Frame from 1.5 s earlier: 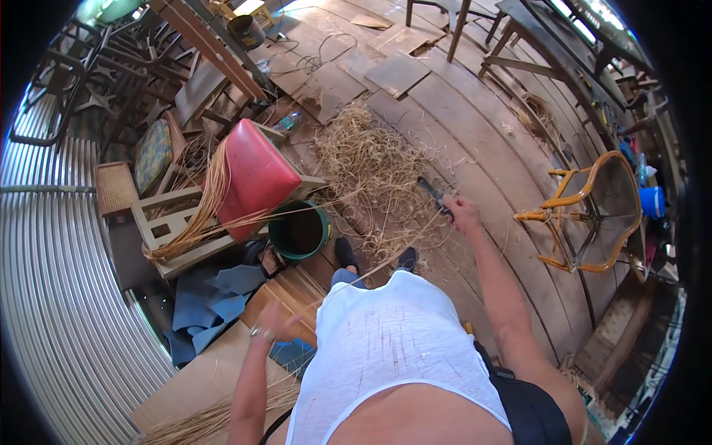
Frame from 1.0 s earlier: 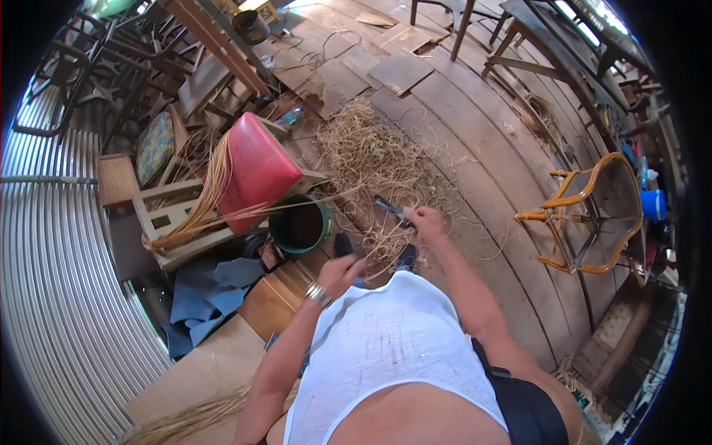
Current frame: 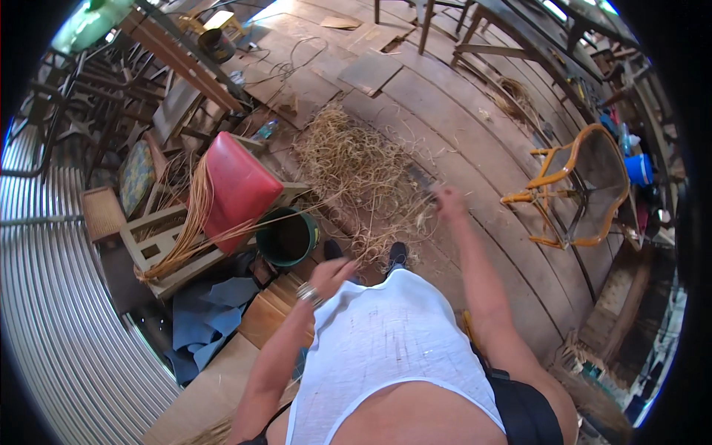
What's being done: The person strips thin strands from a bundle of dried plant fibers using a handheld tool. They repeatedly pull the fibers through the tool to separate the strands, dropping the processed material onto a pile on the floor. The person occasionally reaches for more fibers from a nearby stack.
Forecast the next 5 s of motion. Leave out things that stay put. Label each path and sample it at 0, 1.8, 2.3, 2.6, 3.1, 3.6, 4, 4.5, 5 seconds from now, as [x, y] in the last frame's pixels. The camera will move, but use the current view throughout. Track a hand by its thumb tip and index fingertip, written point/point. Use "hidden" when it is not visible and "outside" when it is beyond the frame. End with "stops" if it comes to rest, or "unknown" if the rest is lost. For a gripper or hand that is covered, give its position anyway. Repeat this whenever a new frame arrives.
black-handled knife: [424, 181] [420, 221] [408, 188] [361, 209] [431, 189] [398, 198] [436, 188] [377, 233] [386, 239]
thin rattan strand: [392, 230] [359, 266] [372, 241] [356, 243] [383, 242] [350, 246] [330, 260] [345, 241] [364, 279]
left hand: [347, 269]/[342, 277] [290, 288]/[290, 288] [323, 266]/[319, 265] [324, 262]/[324, 264] [323, 269]/[321, 271] [290, 272]/[291, 275] [234, 297]/[234, 298] [322, 245]/[308, 220] [378, 219]/[378, 214]
right hand: [437, 185]/[439, 195] [433, 223]/[437, 228] [421, 191]/[422, 196] [377, 207]/[380, 213] [443, 190]/[447, 192] [413, 197]/[416, 206] [449, 187]/[451, 197] [395, 234]/[399, 219] [404, 249]/[406, 208]

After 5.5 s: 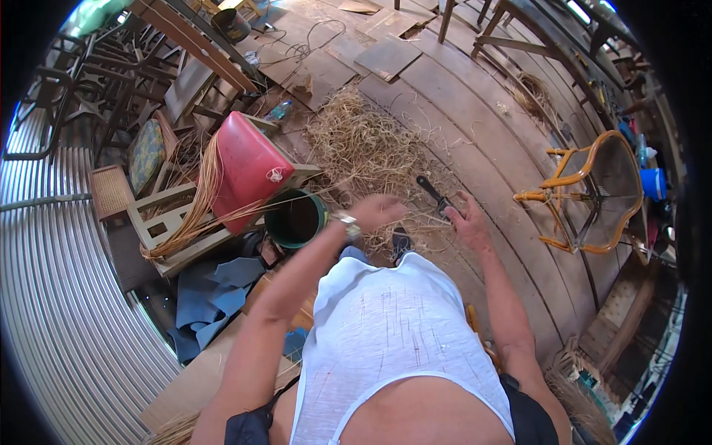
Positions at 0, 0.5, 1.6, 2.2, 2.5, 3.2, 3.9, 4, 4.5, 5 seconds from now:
black-handled knife: [435, 195] [487, 195] [468, 196] [490, 122] [432, 188] [372, 221] [373, 234] [373, 237] [373, 247] [399, 285]
thin rattan strand: [427, 217] [414, 224] [393, 244] [350, 279] [255, 332] outside [200, 437] [203, 438] hidden hidden
left hand: [402, 211]/[398, 203] [338, 229]/[337, 232] [334, 265]/[320, 252] [286, 342]/[289, 342] [196, 428]/[196, 423] outside outside outside [148, 443]/outside unknown
right hand: [447, 211]/[457, 195] [494, 205]/[497, 200] [475, 205]/[474, 210] [491, 122]/[487, 129] [432, 185]/[435, 192] [377, 223]/[385, 221] [401, 239]/[410, 245] [401, 245]/[410, 248] [377, 257]/[389, 253] [404, 292]/[411, 288]

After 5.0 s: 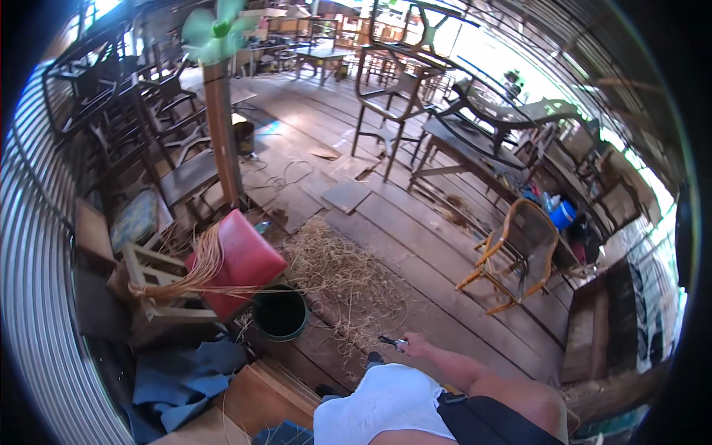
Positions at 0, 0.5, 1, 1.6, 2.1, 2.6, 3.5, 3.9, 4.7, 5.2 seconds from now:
black-handled knife: [393, 342] [403, 329] [412, 332] [398, 334] [344, 328] [357, 301] [332, 310] [328, 292] [356, 290] [439, 325]
right hand: [399, 344]/[403, 342] [409, 334]/[412, 334] [417, 337]/[421, 336] [403, 340]/[408, 336] [350, 333]/[341, 308] [364, 306]/[358, 288] [336, 310]/[334, 311] [332, 292]/[333, 292] [359, 286]/[363, 290] [444, 323]/[448, 330]

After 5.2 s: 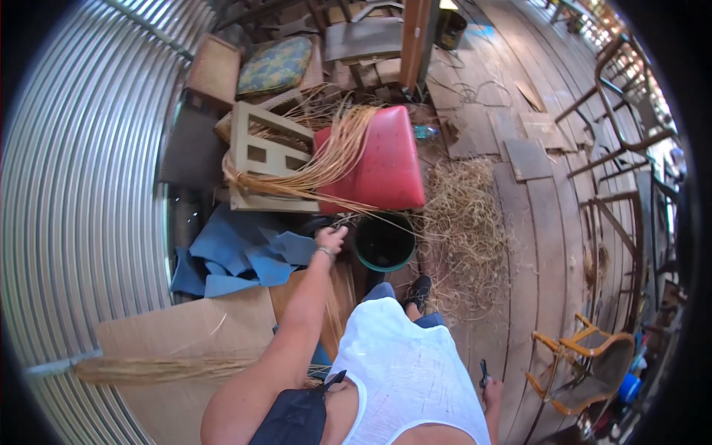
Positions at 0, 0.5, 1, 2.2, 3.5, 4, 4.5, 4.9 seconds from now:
black-handled knife: [485, 374] [451, 391] [474, 356] [489, 317] [493, 311] [496, 312] [468, 315] [470, 313]
thin rattan strand: hidden hidden hidden [452, 305] [455, 304] [459, 309] [439, 294] [439, 304]
small bunch of rattan strands: [336, 202] [346, 210] [366, 241] [428, 297] [425, 298] [406, 281] stops
left hand: [345, 230]/[342, 234] [391, 221]/[390, 219] [455, 290]/[456, 289] [478, 318]/[477, 321] [467, 315]/[468, 319] [441, 306]/[443, 308] [449, 309]/[454, 307] [443, 314]/[445, 317]
right hand: [488, 377]/[485, 385] [456, 398]/[452, 406] [478, 361]/[475, 368] [495, 327]/[492, 331] [494, 325]/[493, 328] [498, 325]/[498, 329] [473, 330]/[473, 333] [475, 328]/[477, 330]

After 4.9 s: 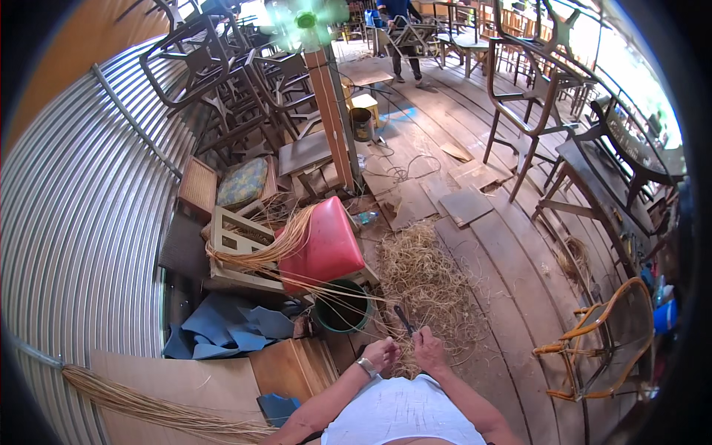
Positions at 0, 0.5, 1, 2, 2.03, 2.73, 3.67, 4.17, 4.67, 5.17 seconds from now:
black-handled knife: [406, 322] [492, 357] [457, 324] [512, 363] [505, 363] [446, 334] [661, 212] [538, 310] [472, 371] [436, 335]
thin rattan strand: [378, 325] [398, 356] [421, 341] [447, 337] [452, 342] [459, 359] [443, 323] [408, 340] [449, 348] [464, 354]
left hand: [390, 338]/[394, 341] [311, 315]/[315, 317] [389, 332]/[391, 336] [376, 308]/[378, 311] [404, 310]/[405, 313] [441, 346]/[435, 320] [454, 296]/[455, 299] [338, 344]/[332, 350] [374, 362]/[373, 358] [405, 352]/[403, 352]
right hand: [417, 334]/[421, 337] [498, 361]/[500, 363] [463, 333]/[466, 337] [516, 369]/[517, 369] [510, 368]/[512, 368] [452, 336]/[445, 342] [667, 211]/[659, 212] [544, 311]/[537, 316] [472, 371]/[473, 376] [445, 340]/[449, 340]

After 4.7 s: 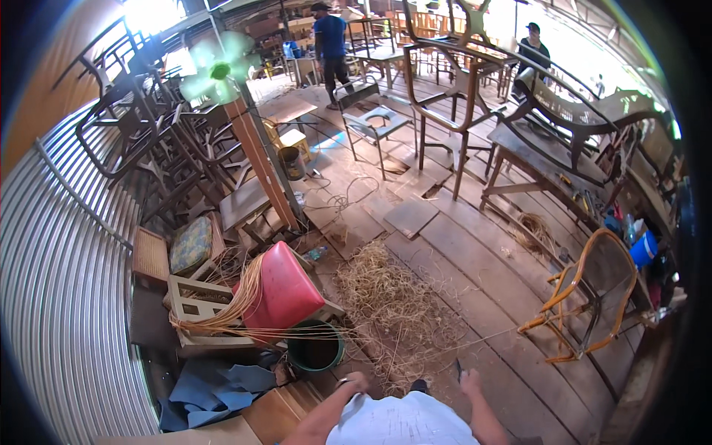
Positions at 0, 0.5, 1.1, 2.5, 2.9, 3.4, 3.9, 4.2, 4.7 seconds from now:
black-handled knife: [458, 370] [409, 351] [435, 333] [413, 344] [413, 348] [409, 345] [420, 360] [417, 356] [410, 350]
thin rattan strand: [428, 356] [443, 360] [392, 375] [440, 350] [444, 352] [442, 352] [448, 347] [463, 345] [441, 352]
left hand: [360, 391]/[357, 387] [384, 375]/[382, 375] [324, 405]/[319, 407] [412, 364]/[413, 365] [418, 368]/[416, 370] [414, 359]/[410, 368] [426, 350]/[418, 349] [449, 352]/[444, 344] [408, 367]/[406, 373]
right hand: [459, 371]/[461, 375] [420, 353]/[424, 352] [445, 336]/[449, 336] [421, 347]/[424, 351] [422, 354]/[424, 359] [418, 354]/[420, 361] [421, 355]/[422, 361] [426, 357]/[425, 363] [418, 357]/[420, 363]

